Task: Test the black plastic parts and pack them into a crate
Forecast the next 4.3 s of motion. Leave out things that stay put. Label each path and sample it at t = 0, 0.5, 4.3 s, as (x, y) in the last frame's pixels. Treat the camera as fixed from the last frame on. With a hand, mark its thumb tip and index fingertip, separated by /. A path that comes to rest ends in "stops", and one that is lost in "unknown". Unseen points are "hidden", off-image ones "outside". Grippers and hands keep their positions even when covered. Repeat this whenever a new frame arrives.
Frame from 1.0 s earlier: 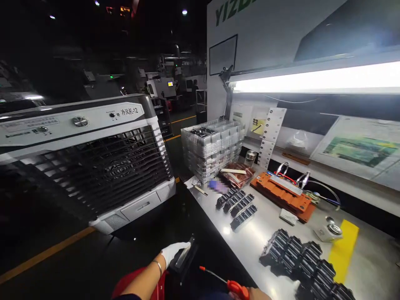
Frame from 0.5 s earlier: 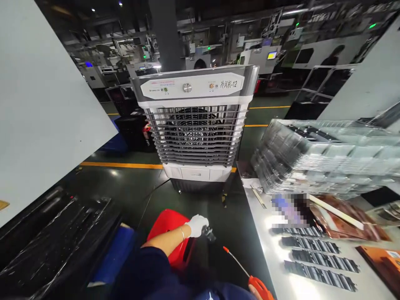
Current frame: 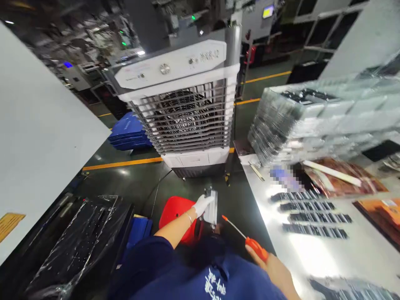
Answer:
red air blow gun: (254, 246) (236, 216) (242, 215)
black plastic part: (211, 208) (223, 183) (330, 242)
black plastic part: (314, 231) (314, 231) (228, 183)
left hand: (215, 196)/(213, 197) (226, 181)/(222, 180) (233, 178)/(229, 177)
right hand: (249, 246)/(248, 252) (232, 214)/(242, 230) (238, 213)/(244, 228)

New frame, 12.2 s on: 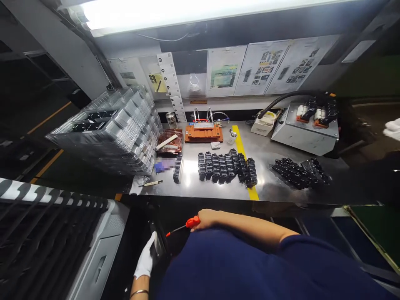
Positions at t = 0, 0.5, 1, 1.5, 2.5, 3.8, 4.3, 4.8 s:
red air blow gun: (192, 223) (186, 229) (176, 225) (170, 237) (223, 204) hidden hidden (172, 229)
black plastic part: (159, 240) (156, 235) (154, 230) (156, 223) (183, 200) (194, 166) stops
black plastic part: (177, 169) (177, 169) (177, 169) (177, 169) (177, 169) hidden (156, 234) (157, 217)
right hand: (191, 233)/(202, 227) (187, 237)/(198, 230) (183, 227)/(193, 227) (181, 239)/(193, 236) (218, 213)/(223, 215) unknown

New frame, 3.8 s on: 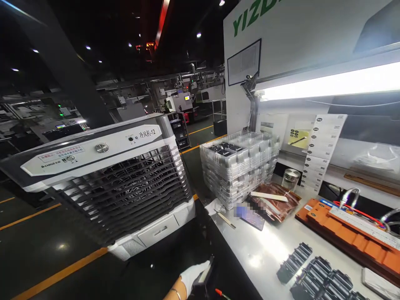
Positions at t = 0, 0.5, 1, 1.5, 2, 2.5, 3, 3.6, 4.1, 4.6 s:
red air blow gun: hidden hidden outside outside outside outside outside (205, 274) (201, 202) (201, 203)
black plastic part: hidden (199, 266) (208, 252) (206, 273) (215, 293) (246, 273) (277, 253) stops

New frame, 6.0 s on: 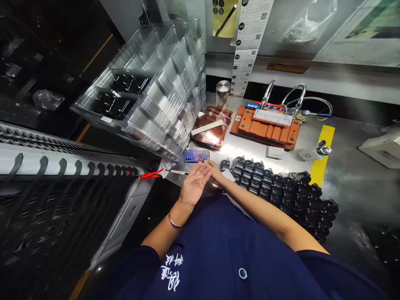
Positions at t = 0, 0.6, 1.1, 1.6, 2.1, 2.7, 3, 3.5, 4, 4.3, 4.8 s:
left hand: (201, 177)/(202, 163) (198, 166)/(201, 152) (209, 180)/(213, 163) (190, 206)/(194, 191) (134, 221)/(140, 196) (126, 196)/(129, 167) (132, 193)/(134, 160) (126, 185)/(132, 157) (119, 169)/(129, 153) (120, 167)/(128, 152) (119, 165)/(126, 152)
right hand: (203, 160)/(204, 163) (212, 172)/(208, 171) (216, 187)/(217, 188) (210, 216)/(213, 214) (169, 208)/(174, 205) (151, 186)/(157, 183) (152, 181)/(158, 180) (151, 178)/(156, 177) (155, 173)/(157, 173) (156, 170)/(154, 171) (156, 168)/(151, 169)

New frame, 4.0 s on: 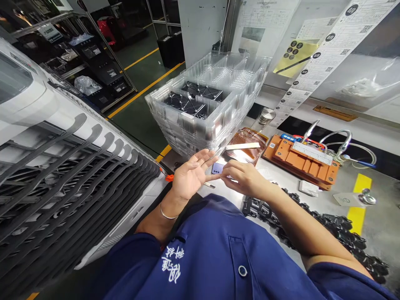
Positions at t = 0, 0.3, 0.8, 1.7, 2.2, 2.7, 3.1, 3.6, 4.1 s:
flat white stick: (242, 146) (242, 146) (242, 146) (242, 146) (242, 146) (242, 146) (242, 146) (250, 146) (243, 132)
left hand: (198, 164)/(208, 152) (195, 162)/(205, 151) (190, 160)/(200, 149) (182, 165)/(187, 156) (227, 176)/(226, 173) (253, 178)/(257, 177) (226, 166)/(223, 163) (243, 151)/(240, 145) (242, 141)/(238, 142)
right hand: (223, 177)/(223, 178) (224, 175)/(224, 175) (224, 172)/(223, 173) (218, 123)/(221, 128) (234, 147)/(234, 152) (325, 235)/(321, 239) (317, 213)/(310, 216) (255, 153)/(260, 155) (264, 153)/(263, 155)

